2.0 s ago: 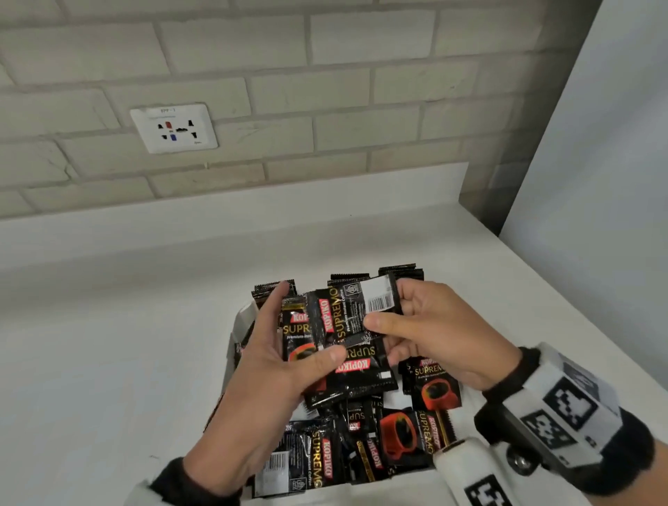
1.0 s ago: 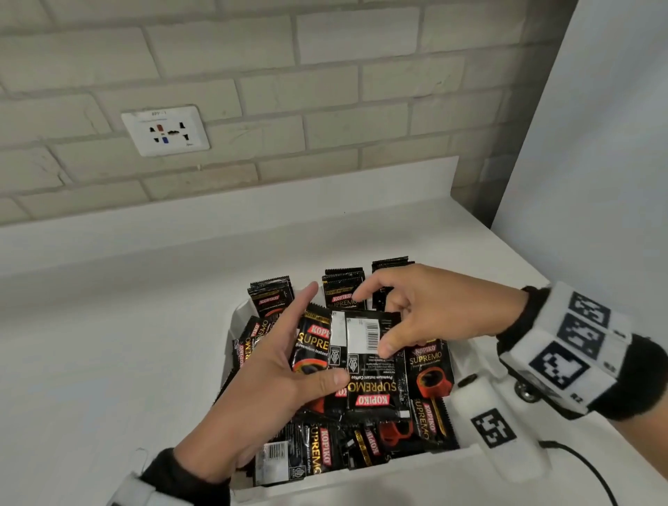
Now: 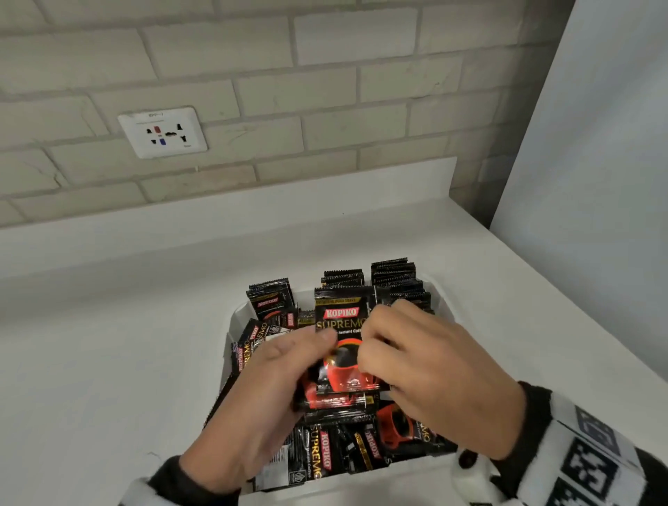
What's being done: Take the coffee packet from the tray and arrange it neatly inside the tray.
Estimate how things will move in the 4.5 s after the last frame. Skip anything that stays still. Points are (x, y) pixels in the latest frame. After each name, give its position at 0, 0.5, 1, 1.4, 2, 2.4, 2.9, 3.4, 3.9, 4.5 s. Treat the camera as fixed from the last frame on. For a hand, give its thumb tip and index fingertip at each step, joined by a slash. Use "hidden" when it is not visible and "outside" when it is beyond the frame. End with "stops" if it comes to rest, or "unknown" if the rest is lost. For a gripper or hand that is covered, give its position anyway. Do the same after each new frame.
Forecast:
black Kopiko coffee packet: (345, 340) (356, 343) (340, 336) (349, 306) (343, 307) (348, 307) (350, 305) (350, 308) (357, 309) (359, 308)
black Kopiko coffee packet: (318, 370) (309, 354) (288, 337) (179, 314) (183, 324) (198, 325) (190, 329) (196, 331) stops
left hand: (339, 343)/(360, 354) (348, 349)/(358, 333) (323, 340)/(323, 333) (212, 288)/(210, 280) (207, 305)/(214, 285) (212, 314)/(227, 289) (210, 316)/(220, 290) (214, 319)/(225, 297) (219, 317)/(230, 295) (211, 320)/(225, 298)
right hand: (388, 352)/(371, 364) (355, 325)/(349, 254) (334, 324)/(322, 297) (350, 287)/(341, 275) (343, 297)/(337, 285) (348, 280)/(337, 277) (343, 267)/(324, 269) (330, 286)/(315, 285) (356, 273)/(349, 264) (351, 272)/(339, 271)

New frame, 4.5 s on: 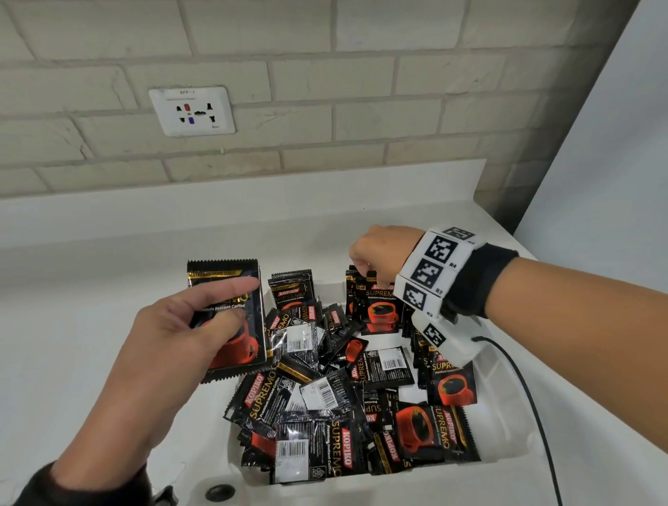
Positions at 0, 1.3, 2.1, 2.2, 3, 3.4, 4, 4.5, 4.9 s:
black Kopiko coffee packet: (228, 318) (374, 307) (396, 327) (383, 332) (378, 323) (399, 285) (379, 310) (372, 314) (373, 316)
black Kopiko coffee packet: hidden (324, 311) (322, 288) (328, 284) (365, 318) (390, 282) hidden hidden hidden
left hand: (241, 306)/(261, 286) (345, 317)/(293, 240) (314, 292)/(287, 246) (324, 302)/(300, 252) (364, 344)/(373, 325) (362, 324)/(366, 290) (376, 355)/(371, 345) (364, 367)/(353, 363) (377, 348)/(370, 352)
right hand: (378, 268)/(364, 266) (370, 308)/(384, 301) (403, 337)/(383, 310) (392, 340)/(374, 313) (382, 318)/(405, 245) (403, 269)/(372, 214) (383, 280)/(363, 278) (373, 301)/(359, 285) (389, 265)/(380, 244)

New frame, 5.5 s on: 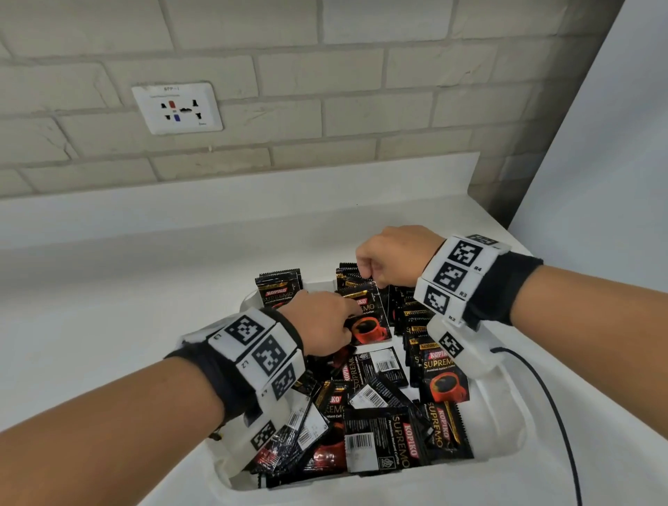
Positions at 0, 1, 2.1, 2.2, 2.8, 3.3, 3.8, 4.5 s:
left hand: (350, 325)/(366, 307) (355, 314)/(355, 304) (345, 302)/(339, 284) (348, 301)/(338, 284) (344, 336)/(347, 319) (344, 341)/(349, 331) (356, 339)/(361, 331) (358, 332)/(364, 319)
right hand: (374, 273)/(361, 276) (373, 276)/(356, 251) (356, 282)/(338, 262) (355, 287)/(340, 271) (372, 290)/(351, 270) (353, 298)/(340, 270) (378, 262)/(357, 251) (366, 261)/(356, 243)

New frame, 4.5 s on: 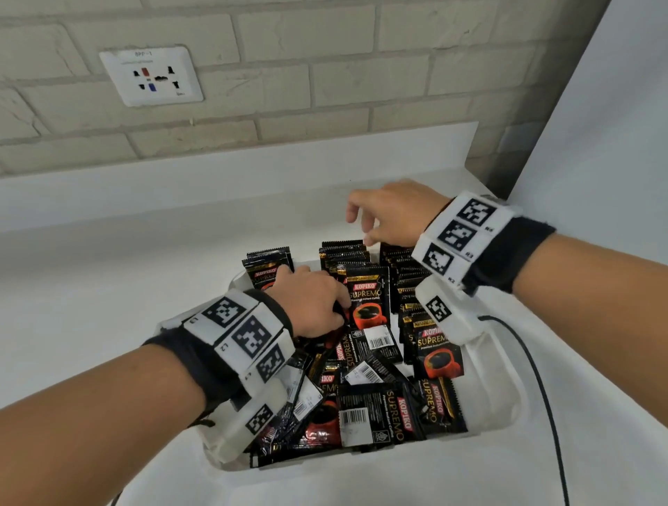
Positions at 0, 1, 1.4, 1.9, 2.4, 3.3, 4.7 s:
bunch of black coffee packets: (376, 415) (376, 415) (370, 413) (369, 395) (360, 398) (359, 319) (202, 266)
left hand: (350, 310)/(356, 297) (303, 404)/(312, 384) (320, 400)/(340, 369) (329, 392)/(349, 359) (323, 402)/(342, 367) (312, 410)/(335, 375) (218, 274)/(217, 259)
right hand: (357, 237)/(347, 219) (377, 432)/(338, 340) (363, 434)/(356, 363) (347, 410)/(343, 362) (351, 410)/(341, 348) (367, 331)/(352, 310) (350, 391)/(343, 373)

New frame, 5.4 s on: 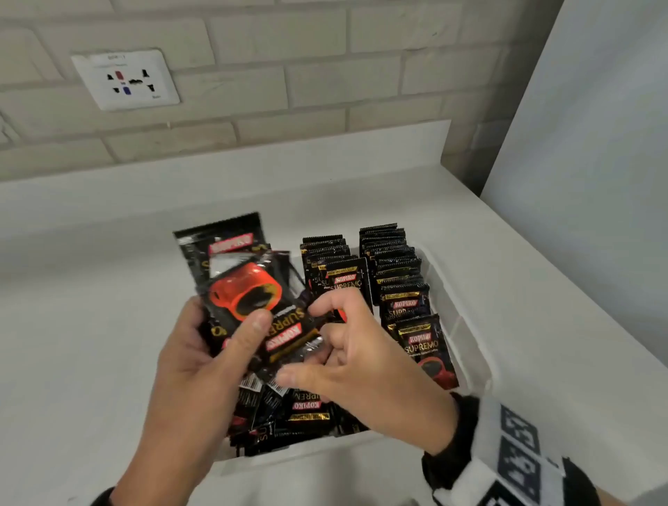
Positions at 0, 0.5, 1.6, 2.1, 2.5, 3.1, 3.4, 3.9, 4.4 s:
bunch of black coffee packets: (235, 273) (203, 258) (228, 264) (237, 266) (241, 265) (240, 275) (278, 270) (214, 266) (244, 272)
black Kopiko coffee packet: (263, 313) (223, 289) (245, 298) (253, 298) (258, 297) (248, 312) (271, 312) (194, 292) (220, 297)
black Kopiko coffee packet: hidden (355, 383) (354, 389) (354, 389) (354, 389) (369, 285) (317, 294) (250, 291) (277, 301)
left hand: (282, 344)/(260, 285) (234, 322)/(229, 262) (252, 329)/(256, 269) (257, 309)/(261, 266) (262, 312)/(262, 269) (273, 298)/(262, 278) (273, 272)/(296, 273) (270, 314)/(248, 267) (293, 325)/(272, 273)
right hand: (270, 367)/(297, 310) (346, 389)/(324, 329) (347, 407)/(333, 345) (348, 422)/(330, 348) (343, 422)/(309, 342) (355, 283)/(339, 256) (297, 291)/(287, 240) (392, 235)/(388, 232) (378, 364)/(328, 340)

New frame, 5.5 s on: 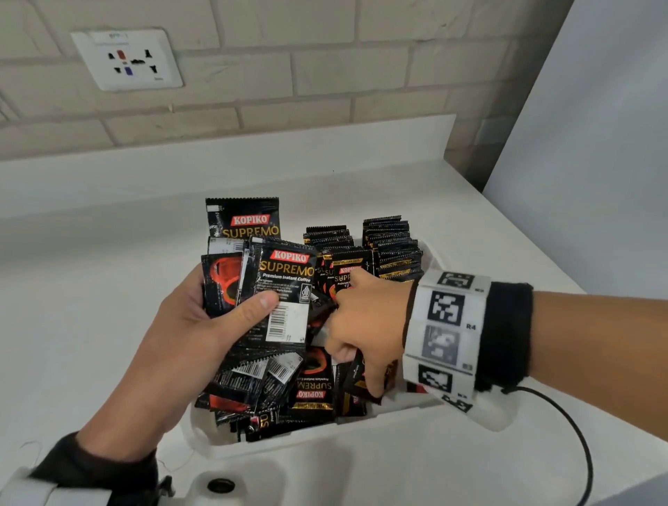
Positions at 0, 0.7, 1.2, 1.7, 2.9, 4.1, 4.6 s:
bunch of black coffee packets: (250, 269) (281, 269) (282, 296) (182, 270) (245, 282) (268, 287) (251, 286)
black Kopiko coffee packet: (223, 287) (265, 285) (268, 310) (149, 292) (213, 295) (240, 301) (215, 300)
black Kopiko coffee packet: (280, 296) (312, 291) hidden hidden hidden (304, 285) (293, 279)
black Kopiko coffee packet: (365, 376) (362, 276) (354, 306) (371, 279) (353, 298) hidden (352, 305)
black Kopiko coffee packet: hidden (329, 271) (317, 298) (212, 270) (269, 282) (336, 289) (378, 246)
left hand: (279, 301)/(271, 271) (303, 287)/(308, 261) (334, 319)/(327, 282) (224, 329)/(240, 276) (286, 317)/(285, 287) (301, 316)/(300, 282) (270, 307)/(271, 279)
right hand: (357, 384)/(356, 346) (329, 264)/(338, 252) (331, 276)/(337, 252) (364, 267)/(351, 242) (325, 247)/(324, 240) (328, 273)/(320, 267) (373, 236)/(387, 199)

